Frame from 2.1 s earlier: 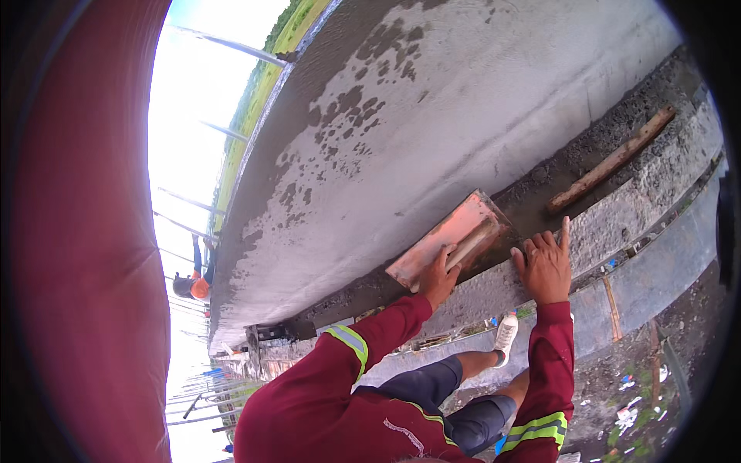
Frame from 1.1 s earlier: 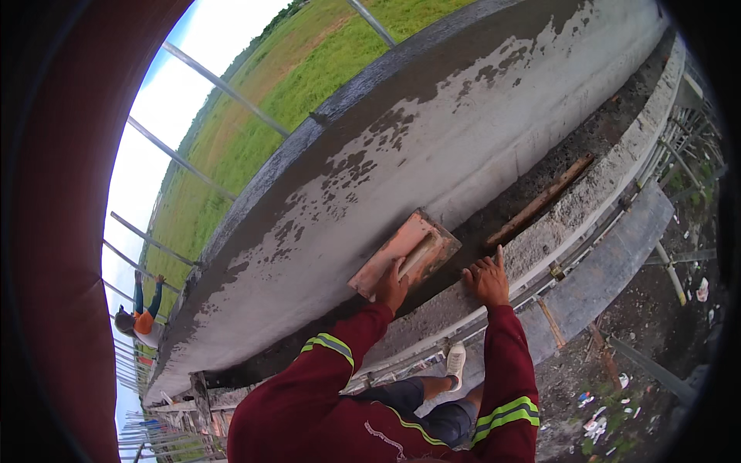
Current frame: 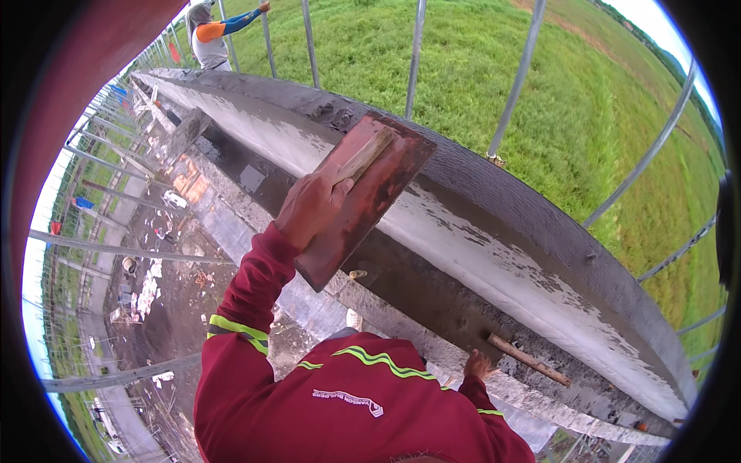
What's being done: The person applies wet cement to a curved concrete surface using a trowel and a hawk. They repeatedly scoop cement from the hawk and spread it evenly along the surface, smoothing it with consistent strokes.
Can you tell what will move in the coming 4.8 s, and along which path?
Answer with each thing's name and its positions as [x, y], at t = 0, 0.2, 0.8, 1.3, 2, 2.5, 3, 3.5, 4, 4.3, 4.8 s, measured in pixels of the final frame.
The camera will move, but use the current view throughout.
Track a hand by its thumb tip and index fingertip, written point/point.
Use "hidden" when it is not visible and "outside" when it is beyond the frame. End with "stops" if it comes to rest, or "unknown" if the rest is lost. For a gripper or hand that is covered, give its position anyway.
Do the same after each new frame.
red rectangular float (hawk) with wooden handle: [361, 194] [370, 188] [477, 217] [418, 192] [263, 115] [359, 210] [449, 322] [464, 333] [461, 335] [448, 333] [444, 334]
left hand: [346, 181]/[335, 178] [368, 161]/[358, 156] [478, 197]/[465, 189] [413, 170]/[401, 163] [258, 97]/[255, 95] [352, 231]/[364, 211] [354, 234]/[358, 226] [326, 91]/[328, 92] [325, 96]/[327, 97] [322, 89]/[321, 89] [313, 71]/[314, 72]
right hand: [475, 350]/[477, 353] [470, 348]/[471, 354] [465, 349]/[465, 355] [466, 349]/[465, 354] [390, 332]/[426, 318] [388, 317]/[411, 308] [453, 333]/[443, 330] [472, 335]/[467, 339] [466, 334]/[460, 338] [457, 336]/[452, 341] [450, 336]/[443, 341]

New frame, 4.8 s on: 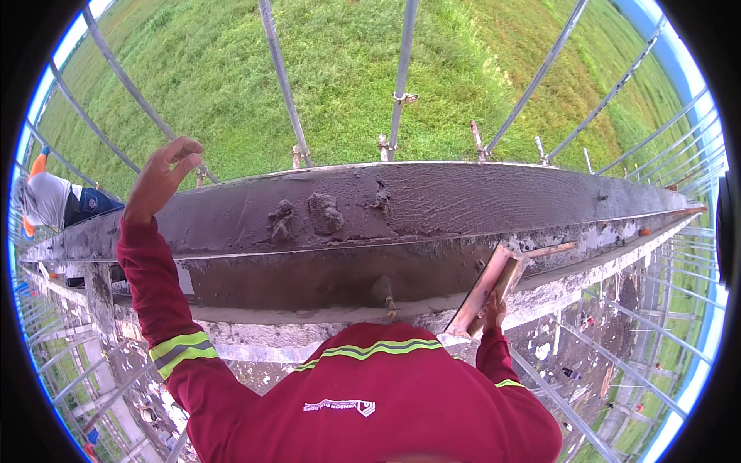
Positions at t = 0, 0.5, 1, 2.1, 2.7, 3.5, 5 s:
red rectangular float (hawk) with wooden handle: [486, 293] [481, 294] [479, 294] [487, 320] [469, 304] [439, 284] [439, 293]
pointed metal trowel: [384, 292] [384, 292] [384, 292] [382, 286] [346, 281] [241, 255] [328, 246]
left hand: [196, 157]/[196, 154] [210, 178]/[211, 180] [205, 171]/[202, 173] [399, 303]/[393, 296] [327, 308]/[323, 310] [227, 341]/[211, 330] [297, 341]/[281, 307]
right hand: [493, 292]/[489, 297] [484, 295]/[483, 298] [482, 293]/[480, 296] [494, 324]/[492, 318] [473, 300]/[481, 300] [444, 282]/[448, 273] [442, 289]/[448, 283]

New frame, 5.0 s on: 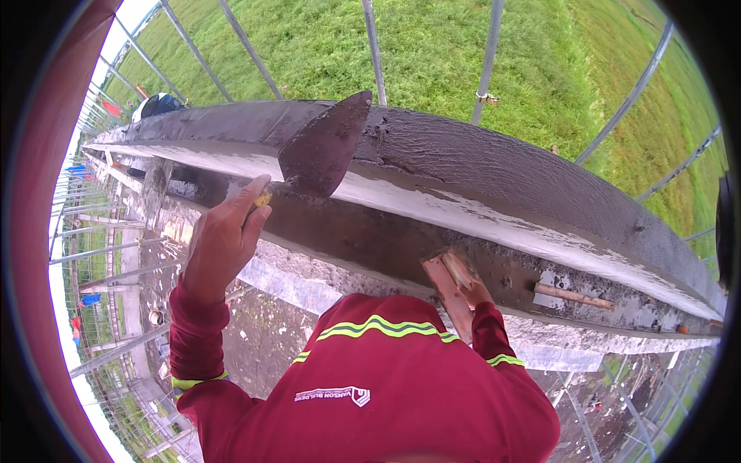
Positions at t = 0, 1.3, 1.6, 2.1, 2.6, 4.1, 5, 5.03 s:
red rectangular float (hawk) with wooden handle: [454, 289] [461, 279] [472, 287] [471, 292] [478, 294] stops
pointed metal trowel: [322, 152] [365, 189] [399, 189] [405, 217] [317, 206] [367, 205] [381, 207] [387, 200]
left hand: [263, 209]/[264, 177] [355, 275]/[343, 260] [412, 249]/[406, 240] [365, 268]/[345, 251] [288, 253]/[271, 245] [319, 253]/[309, 252] [392, 258]/[384, 257] [399, 251]/[391, 249]
right hand: [457, 286]/[468, 284] [471, 279]/[476, 271] [481, 284]/[487, 274] [481, 289]/[486, 280] [484, 290]/[487, 278] [478, 284]/[481, 271] [482, 284]/[485, 275] [483, 285]/[487, 276]

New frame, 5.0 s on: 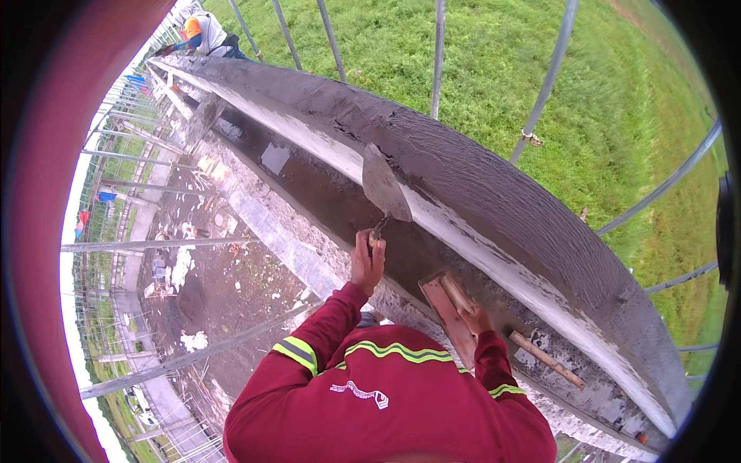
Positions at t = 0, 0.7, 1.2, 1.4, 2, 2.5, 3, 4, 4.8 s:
red rectangular float (hawk) with wooden handle: [453, 313] [440, 295] [438, 197] [408, 182] [309, 157] [405, 192] [376, 170] [266, 93] [413, 197]
pointed metal trowel: [384, 189] [332, 215] [325, 208] [320, 209] [305, 201] [318, 201] [319, 192] [317, 184] [329, 182]
left hand: [380, 238]/[375, 234] [333, 251]/[328, 250] [321, 239]/[319, 240] [317, 241]/[315, 242] [303, 229]/[303, 235] [312, 231]/[310, 235] [311, 222]/[310, 225] [313, 212]/[313, 215] [320, 211]/[319, 215]
right hand: [459, 309]/[468, 304] [421, 322]/[447, 305] [418, 219]/[444, 209] [385, 198]/[412, 190] [302, 177]/[314, 164] [407, 205]/[432, 187] [376, 177]/[403, 166] [252, 98]/[265, 95] [415, 207]/[445, 192]

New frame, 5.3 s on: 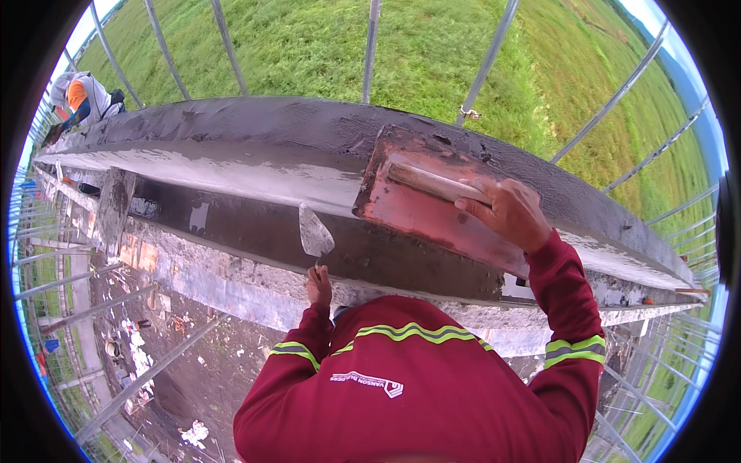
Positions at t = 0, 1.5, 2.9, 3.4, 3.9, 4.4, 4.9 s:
red rectangular float (hawk) with wooden handle: [446, 199] [494, 118] [376, 86] [422, 130] [372, 141] [294, 136] [391, 151]
pointed metal trowel: [314, 234] [297, 244] [300, 242] [312, 240] [309, 248] [300, 249] [313, 249]
left hand: [323, 266]/[318, 270] [308, 274]/[305, 279] [312, 273]/[309, 276] [319, 271]/[317, 278] [324, 284]/[318, 279] [314, 278]/[314, 284] [327, 284]/[318, 281]
right hand: [459, 207]/[470, 195] [508, 120]/[506, 104] [382, 81]/[377, 56] [440, 132]/[428, 113] [384, 138]/[370, 117] [296, 133]/[294, 114] [412, 147]/[394, 126]

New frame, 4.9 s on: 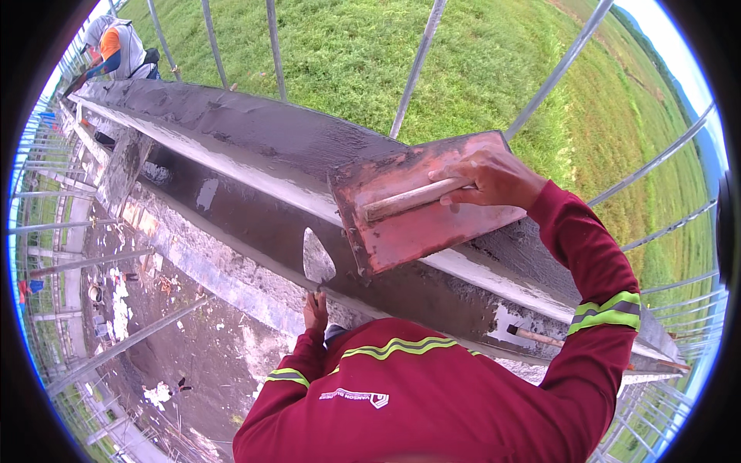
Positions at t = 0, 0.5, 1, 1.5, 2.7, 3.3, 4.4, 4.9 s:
red rectangular float (hawk) with wooden handle: [424, 200] [280, 126] [457, 194] [443, 200] [412, 180] [337, 150] [512, 113] [565, 334]
pointed metal trowel: [317, 259] [298, 261] [311, 260] [318, 262] [315, 263] [311, 262] [364, 272] [384, 281]
left hand: [324, 298]/[316, 292] [308, 292]/[307, 298] [316, 292]/[313, 298] [324, 296]/[317, 297] [321, 295]/[317, 301] [318, 297]/[315, 297] [348, 291]/[344, 283] [362, 290]/[358, 282]
right hand: [447, 202]/[433, 174] [277, 122]/[284, 97] [479, 200]/[476, 171] [469, 199]/[461, 176] [431, 183]/[425, 155] [344, 149]/[349, 126] [580, 111]/[582, 100] [576, 354]/[585, 349]

